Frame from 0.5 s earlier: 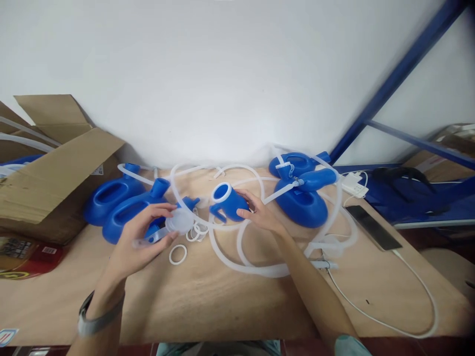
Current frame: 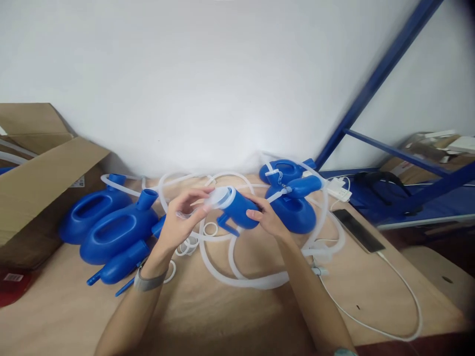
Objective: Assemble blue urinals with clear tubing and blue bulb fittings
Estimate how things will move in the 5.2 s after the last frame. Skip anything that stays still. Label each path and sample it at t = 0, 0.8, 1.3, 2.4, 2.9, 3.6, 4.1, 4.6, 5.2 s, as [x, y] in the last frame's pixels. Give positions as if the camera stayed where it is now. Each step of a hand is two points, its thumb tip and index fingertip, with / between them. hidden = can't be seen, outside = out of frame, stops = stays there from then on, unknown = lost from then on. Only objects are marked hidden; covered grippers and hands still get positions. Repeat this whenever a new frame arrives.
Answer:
blue bulb fitting with handle: [240, 211] [236, 212] [221, 230] [215, 267] [213, 233] [255, 203] [251, 203] [249, 202] [258, 198]
translucent white plastic cap: [217, 198] [209, 210] [190, 212] [181, 253] [179, 242] [230, 197] [231, 194] [232, 190] [239, 185]
left hand: [211, 206]/[211, 197] [221, 227]/[220, 196] [174, 196]/[218, 198] [174, 194]/[230, 194] [180, 223]/[209, 184] [228, 215]/[232, 212] [236, 223]/[226, 219] [233, 211]/[220, 208] [236, 216]/[232, 203]
right hand: [242, 211]/[234, 195] [234, 213]/[254, 183] [213, 265]/[219, 231] unknown

